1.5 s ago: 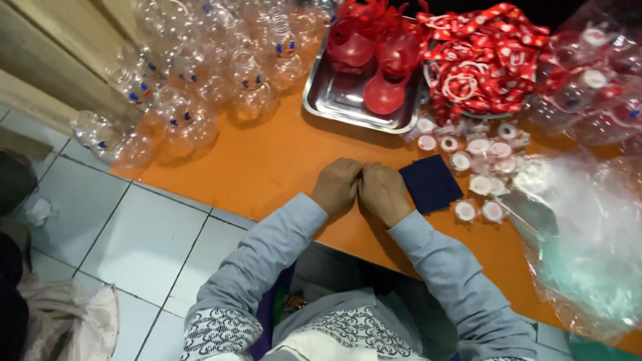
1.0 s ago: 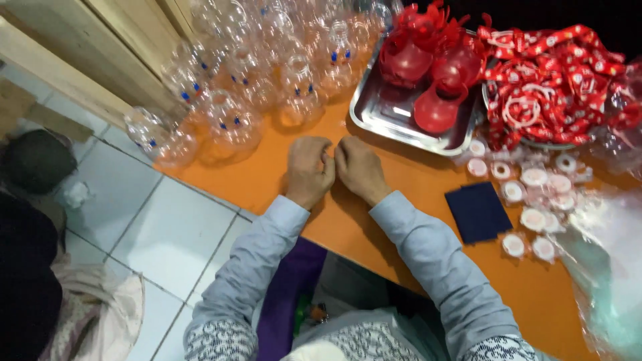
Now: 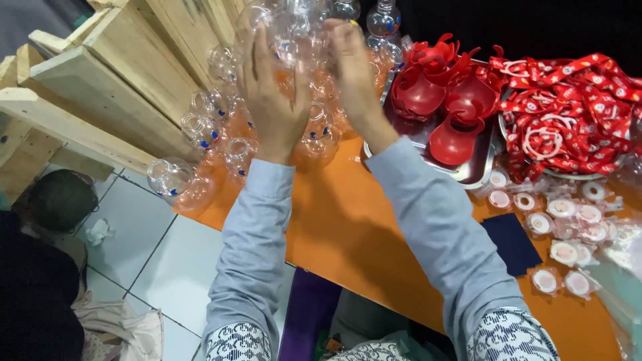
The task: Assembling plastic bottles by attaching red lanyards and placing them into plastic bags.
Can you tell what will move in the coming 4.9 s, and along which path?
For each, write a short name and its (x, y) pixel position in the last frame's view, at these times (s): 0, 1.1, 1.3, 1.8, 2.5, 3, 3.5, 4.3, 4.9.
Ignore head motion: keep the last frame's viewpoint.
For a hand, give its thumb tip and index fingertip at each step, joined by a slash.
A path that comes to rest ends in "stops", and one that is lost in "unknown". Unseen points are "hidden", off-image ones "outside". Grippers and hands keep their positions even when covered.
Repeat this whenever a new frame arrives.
clear snowman-shaped plastic bottle: (297, 45) (469, 211) (463, 211) (467, 211) (465, 215) (463, 210) (460, 216) (458, 211) (462, 210)
navy blue cloth: (512, 244) (512, 244) (512, 244) (512, 244) (512, 244) (512, 244) (503, 247) (497, 238) (488, 230)
left hand: (298, 62)/(259, 26) (524, 249)/(512, 189) (506, 249)/(497, 193) (513, 260)/(500, 182) (525, 250)/(514, 190) (514, 243)/(510, 188) (515, 243)/(500, 188) (513, 237)/(496, 185) (517, 242)/(495, 184)
right hand: (341, 30)/(321, 25) (482, 266)/(520, 209) (590, 246)/(599, 213) outside outside (624, 227)/(625, 229) (513, 256)/(532, 252) (541, 246)/(535, 236) (509, 245)/(509, 242)

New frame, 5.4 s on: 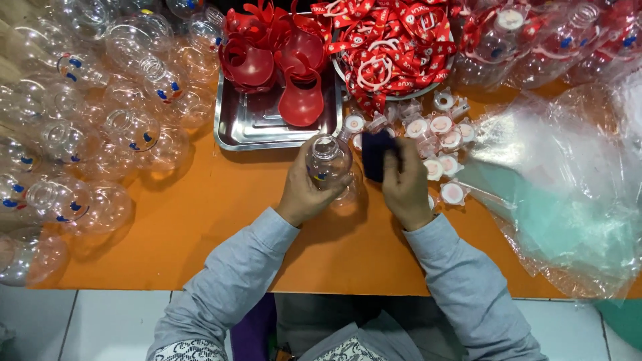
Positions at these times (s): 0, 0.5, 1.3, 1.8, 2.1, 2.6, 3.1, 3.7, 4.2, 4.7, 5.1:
clear snowman-shaped plastic bottle: (330, 165) (330, 170) (334, 180) (340, 186) (359, 183) (350, 171) (345, 171) (344, 170) (336, 172) (334, 172) (324, 158)
navy blue cloth: (378, 155) (341, 168) (334, 175) (338, 166) (348, 146) (368, 130) (367, 144) (375, 146) (358, 153) (358, 157) (342, 174)
left hand: (354, 182)/(326, 135) (353, 185)/(344, 145) (353, 188)/(348, 151) (353, 188)/(349, 144) (376, 198)/(347, 125) (348, 177)/(338, 125) (339, 168)/(337, 125) (337, 163)/(337, 126) (317, 168)/(335, 130) (318, 159)/(334, 131) (313, 163)/(333, 135)
right hand: (393, 152)/(387, 143) (346, 180)/(338, 152) (339, 188)/(325, 160) (336, 182)/(323, 154) (351, 148)/(350, 152) (377, 143)/(362, 140) (381, 142)/(363, 120) (358, 151)/(377, 127) (367, 168)/(355, 165) (357, 177)/(355, 170) (346, 197)/(341, 180)

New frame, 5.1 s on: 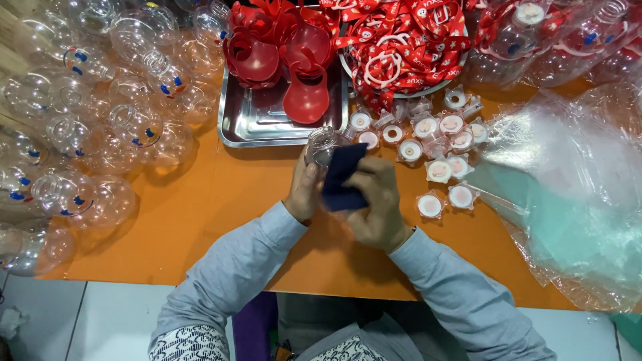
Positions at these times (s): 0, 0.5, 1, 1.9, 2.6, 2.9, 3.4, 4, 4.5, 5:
clear snowman-shaped plastic bottle: (326, 160) (337, 156) (336, 156) (340, 176) (338, 174) (336, 175) (337, 173) (334, 172) (333, 172) (338, 180)
navy blue cloth: (343, 178) (335, 175) (337, 172) (369, 157) (360, 165) (358, 168) (346, 167) (336, 179) (339, 180) (363, 165)
left hand: (314, 165)/(337, 136) (334, 158)/(328, 127) (336, 163)/(327, 129) (332, 163)/(328, 137) (346, 166)/(324, 134) (329, 154)/(329, 127) (327, 153)/(328, 126) (326, 156)/(331, 134) (324, 163)/(336, 130) (327, 167)/(341, 129)
right hand: (347, 201)/(343, 183) (340, 194)/(338, 187) (344, 194)/(337, 186) (368, 167)/(362, 167) (369, 175)/(354, 170) (365, 176)/(352, 176) (364, 185)/(348, 175) (349, 200)/(333, 188) (342, 204)/(337, 188) (361, 178)/(356, 172)

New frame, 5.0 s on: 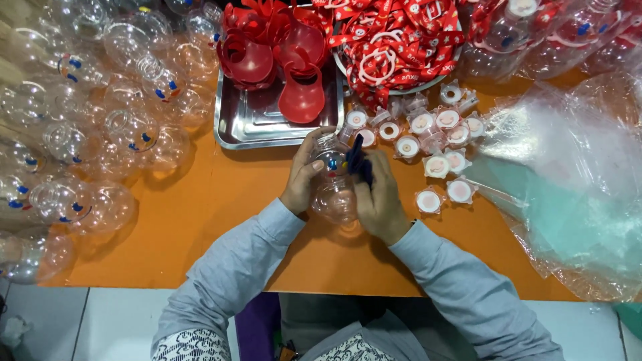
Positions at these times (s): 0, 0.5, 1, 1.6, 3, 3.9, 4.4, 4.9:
clear snowman-shaped plastic bottle: (334, 178) (336, 180) (337, 180) (342, 178) (350, 164) (359, 176) (351, 177) (326, 152)
navy blue cloth: (358, 161) (357, 153) (352, 158) (354, 158) (379, 151) (390, 146) (366, 152) (340, 170)
left hand: (322, 164)/(336, 126) (328, 172)/(330, 121) (333, 181)/(326, 115) (363, 199)/(341, 132) (346, 170)/(331, 135) (353, 180)/(352, 132) (349, 173)/(356, 144) (313, 150)/(317, 137)
right hand: (357, 174)/(352, 169) (358, 172)/(344, 150) (332, 191)/(341, 144) (354, 175)/(348, 140) (367, 168)/(362, 135) (384, 166)/(373, 144) (364, 177)/(365, 137) (337, 194)/(331, 169)

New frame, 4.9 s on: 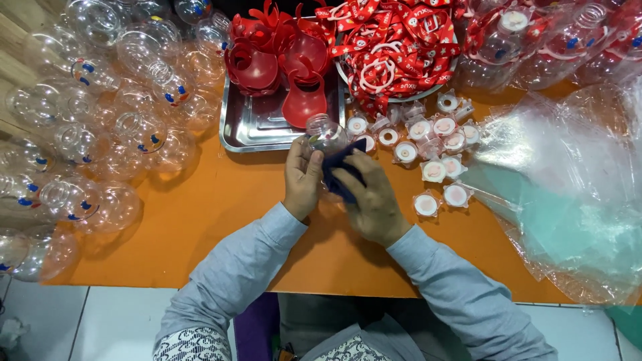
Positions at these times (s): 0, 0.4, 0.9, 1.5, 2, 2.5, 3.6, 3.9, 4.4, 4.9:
clear snowman-shaped plastic bottle: (328, 152) (331, 158) (334, 162) (342, 156) (337, 156) (339, 153) (324, 151) (330, 157) (317, 143) (331, 159)
navy blue cloth: (342, 169) (348, 174) (359, 158) (371, 155) (362, 155) (359, 161) (342, 166) (354, 158) (322, 182) (358, 159)
left hand: (315, 150)/(320, 138) (328, 154)/(326, 137) (315, 151)/(332, 137) (322, 153)/(336, 138) (328, 159)/(326, 134) (329, 159)/(332, 129) (303, 149)/(325, 143) (303, 146)/(330, 137) (303, 144)/(333, 139) (313, 159)/(336, 145)
right hand: (339, 192)/(333, 168) (342, 192)/(337, 174) (367, 178)/(357, 154) (363, 180)/(365, 152) (335, 198)/(363, 149) (360, 183)/(355, 154) (325, 202)/(325, 166) (349, 188)/(352, 150) (317, 216)/(305, 186) (330, 207)/(356, 146)

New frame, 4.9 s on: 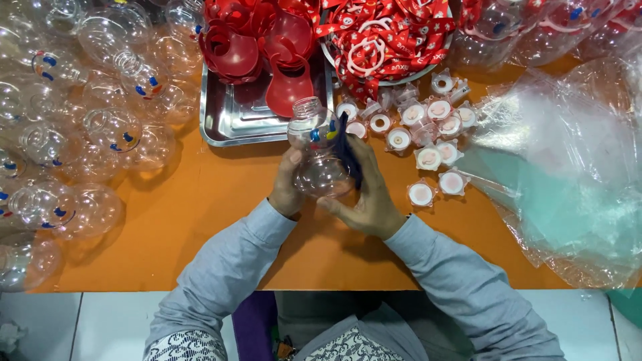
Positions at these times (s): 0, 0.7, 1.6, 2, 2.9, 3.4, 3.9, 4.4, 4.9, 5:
clear snowman-shaped plastic bottle: (319, 150) (314, 154) (314, 149) (314, 153) (328, 167) (319, 156) (308, 149) (310, 145) (307, 150) (309, 150)
navy blue cloth: (347, 150) (341, 155) (352, 170) (355, 149) (355, 166) (346, 163) (341, 156) (345, 145) stops
left hand: (300, 152)/(324, 135) (321, 154)/(319, 135) (327, 162)/(294, 126) (323, 162)/(313, 131) (308, 159)/(325, 143) (322, 155)/(321, 139) (305, 147)/(307, 129) (282, 141)/(303, 122) (296, 147)/(310, 121) (299, 145)/(310, 122)
right hand: (320, 202)/(345, 136) (315, 206)/(337, 146) (339, 148)/(337, 163) (343, 165)/(348, 138) (332, 197)/(338, 155) (340, 177)/(344, 155) (334, 183)/(336, 146) (325, 188)/(346, 134) (350, 176)/(345, 138) (348, 179)/(343, 142)

